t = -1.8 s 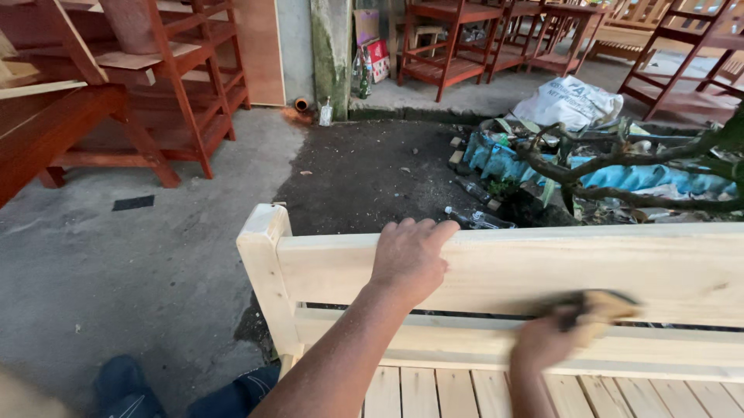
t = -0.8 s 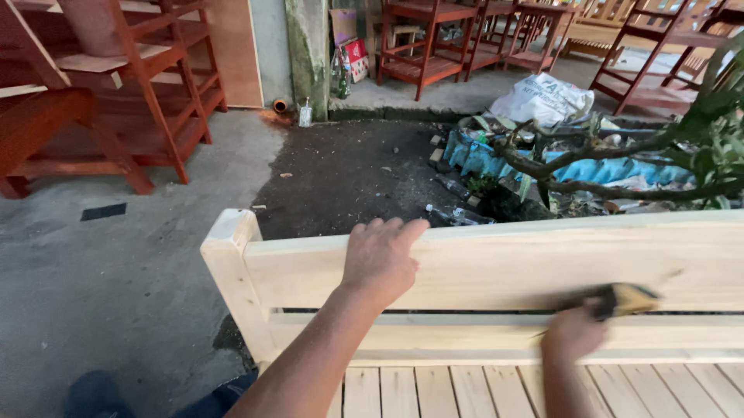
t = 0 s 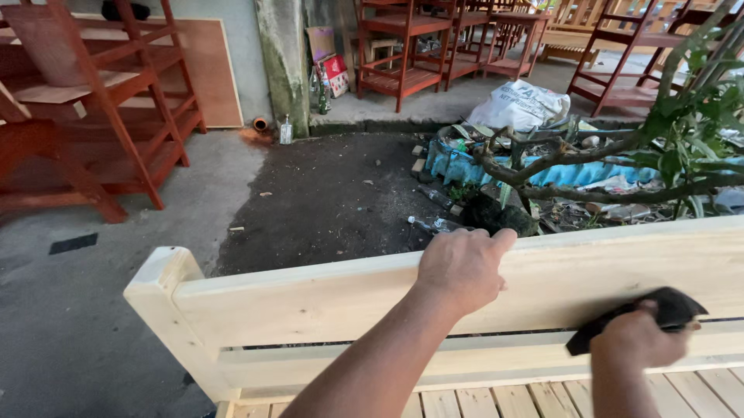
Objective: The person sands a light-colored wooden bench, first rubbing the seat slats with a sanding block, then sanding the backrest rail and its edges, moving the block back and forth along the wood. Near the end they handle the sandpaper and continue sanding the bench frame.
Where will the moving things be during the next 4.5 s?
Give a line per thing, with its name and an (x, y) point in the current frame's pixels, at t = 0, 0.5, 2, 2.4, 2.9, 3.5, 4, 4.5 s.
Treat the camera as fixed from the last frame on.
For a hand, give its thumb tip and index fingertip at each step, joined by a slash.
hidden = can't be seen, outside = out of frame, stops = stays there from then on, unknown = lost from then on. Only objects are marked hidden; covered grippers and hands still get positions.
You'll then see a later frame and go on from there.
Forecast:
black sandpaper with tan backing: (651, 311) (657, 306) (630, 296) (646, 295) (662, 288) (657, 250) (634, 244) (594, 249)
left hand: (505, 284)/(500, 250) (502, 282)/(498, 247) (498, 278)/(499, 245) (497, 279)/(497, 250) (502, 283)/(497, 251) (496, 275)/(496, 252) (468, 284)/(465, 251) (425, 291)/(410, 262)
right hand: (645, 299)/(656, 297) (659, 291)/(666, 292) (643, 284)/(677, 299) (671, 283)/(693, 290) (690, 276)/(715, 280) (649, 241)/(679, 233) (618, 238)/(636, 233) (576, 235)/(585, 234)

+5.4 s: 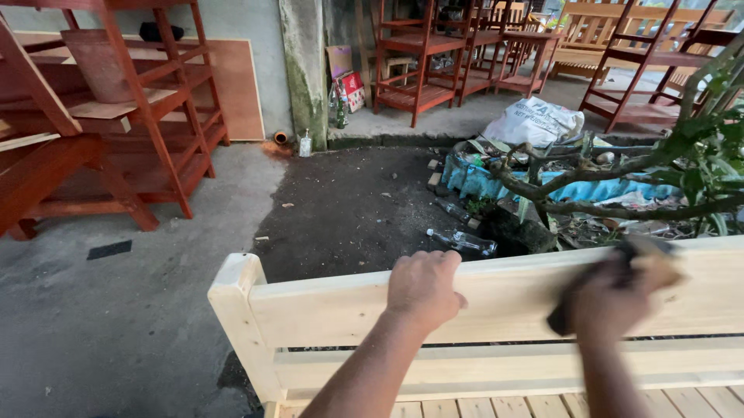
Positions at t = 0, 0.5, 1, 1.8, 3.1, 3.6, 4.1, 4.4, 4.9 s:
black sandpaper with tan backing: (628, 267) (603, 273) (608, 277) (533, 290) (669, 324) (672, 329) (672, 330) (645, 334) (642, 328)
left hand: (466, 302)/(453, 272) (465, 301)/(453, 273) (466, 303)/(452, 275) (466, 301)/(453, 273) (494, 308)/(480, 277) (521, 312)/(502, 276) stops
right hand: (613, 255)/(626, 247) (596, 257)/(609, 252) (598, 270)/(628, 267) (503, 294)/(510, 287) (651, 314)/(650, 312) (646, 323)/(627, 330) (646, 329)/(636, 333) (623, 334)/(613, 340) (615, 327)/(614, 326)

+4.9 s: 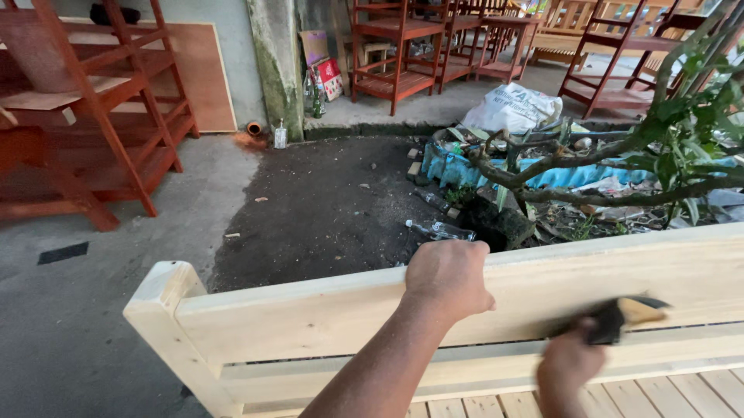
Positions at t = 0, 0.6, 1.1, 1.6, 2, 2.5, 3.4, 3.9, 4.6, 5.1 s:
black sandpaper with tan backing: (616, 317) (650, 312) (674, 319) (690, 303) (626, 297) (596, 307) (660, 276) (649, 291) (633, 312) (639, 318)
left hand: (494, 308)/(477, 270) (495, 308)/(479, 272) (494, 309)/(480, 274) (494, 308)/(481, 274) (492, 307)/(477, 272) (488, 299)/(481, 272) (491, 293)/(490, 269) (491, 294)/(491, 268) (483, 289)/(485, 270) (507, 288)/(511, 268)
right hand: (590, 318)/(589, 316) (623, 309)/(619, 305) (645, 320)/(646, 313) (680, 291)/(687, 282) (599, 299)/(633, 287) (549, 308)/(587, 292) (654, 263)/(653, 243) (684, 244)/(689, 233) (611, 303)/(643, 293) (612, 316)/(641, 309)

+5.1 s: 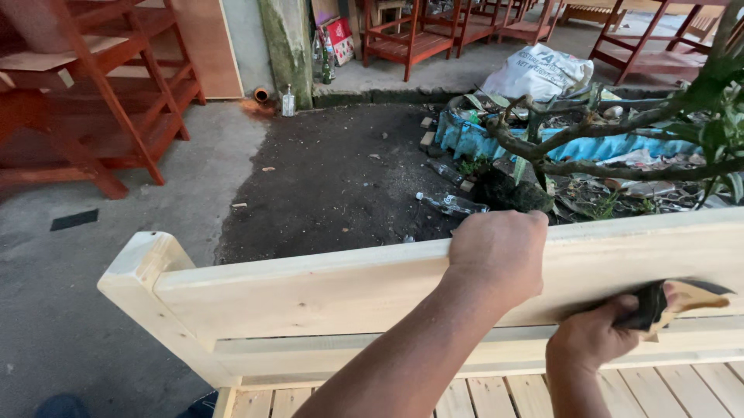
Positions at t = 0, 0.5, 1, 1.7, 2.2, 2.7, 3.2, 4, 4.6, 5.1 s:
black sandpaper with tan backing: (667, 303) (661, 304) (647, 311) (681, 317) (672, 308) (675, 302) (633, 311) (622, 307) (612, 321) (642, 248)
right hand: (636, 301)/(670, 294) (628, 303)/(653, 295) (631, 304)/(626, 297) (669, 311)/(649, 303) (655, 300)/(636, 296) (654, 298)/(643, 290) (615, 307)/(602, 307) (592, 309)/(621, 295) (574, 325)/(611, 306) (572, 267)/(583, 235)

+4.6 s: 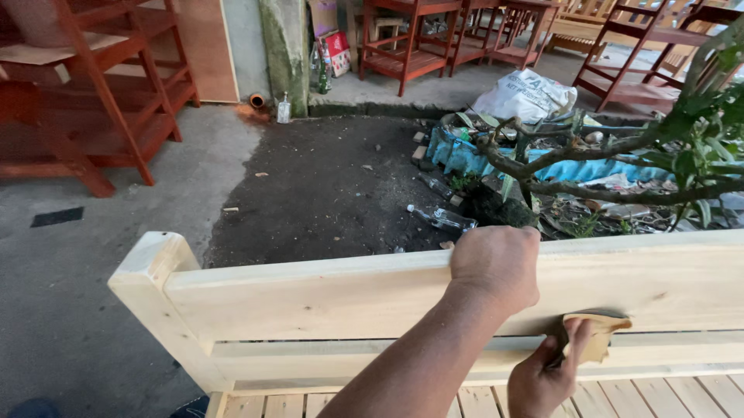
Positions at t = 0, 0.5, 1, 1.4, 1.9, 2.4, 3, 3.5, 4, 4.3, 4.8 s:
black sandpaper with tan backing: (593, 334) (622, 265) (508, 243) (481, 237) (425, 234) (256, 244) (455, 227) (407, 233) (336, 237) (304, 200) (287, 175)
left hand: (517, 277)/(521, 258) (513, 276)/(516, 247) (433, 284)/(412, 251) (350, 292)/(336, 251) (252, 247)/(259, 243) (231, 217)/(243, 213) (224, 222)/(236, 214) (228, 220)/(238, 214) (237, 218)/(248, 217) (223, 168)/(252, 161) (242, 183)/(241, 186)
right hand: (558, 337)/(592, 320) (558, 282)/(569, 252) (470, 273)/(463, 260) (473, 249)/(470, 243) (405, 247)/(417, 245) (249, 261)/(270, 264) (454, 242)/(458, 232) (400, 252)/(396, 241) (328, 251)/(351, 252) (329, 168)/(322, 172) (345, 175)/(329, 178)

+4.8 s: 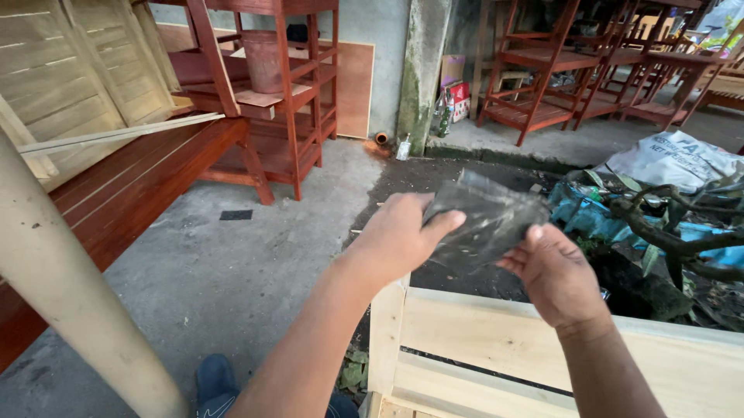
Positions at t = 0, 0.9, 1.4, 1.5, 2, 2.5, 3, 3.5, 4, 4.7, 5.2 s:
black sandpaper with tan backing: (486, 223) (395, 259) (400, 266) (399, 268) (397, 269) (514, 294) (515, 295) (471, 303) (465, 299) (554, 305) (521, 355)
left hand: (465, 227)/(448, 226) (409, 303)/(418, 261) (416, 317)/(422, 286) (412, 320)/(421, 287) (413, 325)/(421, 287) (537, 359)/(562, 338) (541, 316)/(533, 309) (465, 312)/(494, 296) (491, 330)/(506, 300) (565, 353)/(601, 328) (502, 395)/(546, 375)
right hand: (531, 230)/(515, 230) (457, 275)/(465, 287) (474, 259)/(478, 275) (472, 261)/(476, 277) (464, 262)/(469, 276) (667, 283)/(657, 298) (691, 282)/(685, 317) (693, 284)/(673, 309) (699, 285)/(672, 307) (701, 285)/(675, 310) (702, 293)/(676, 312)

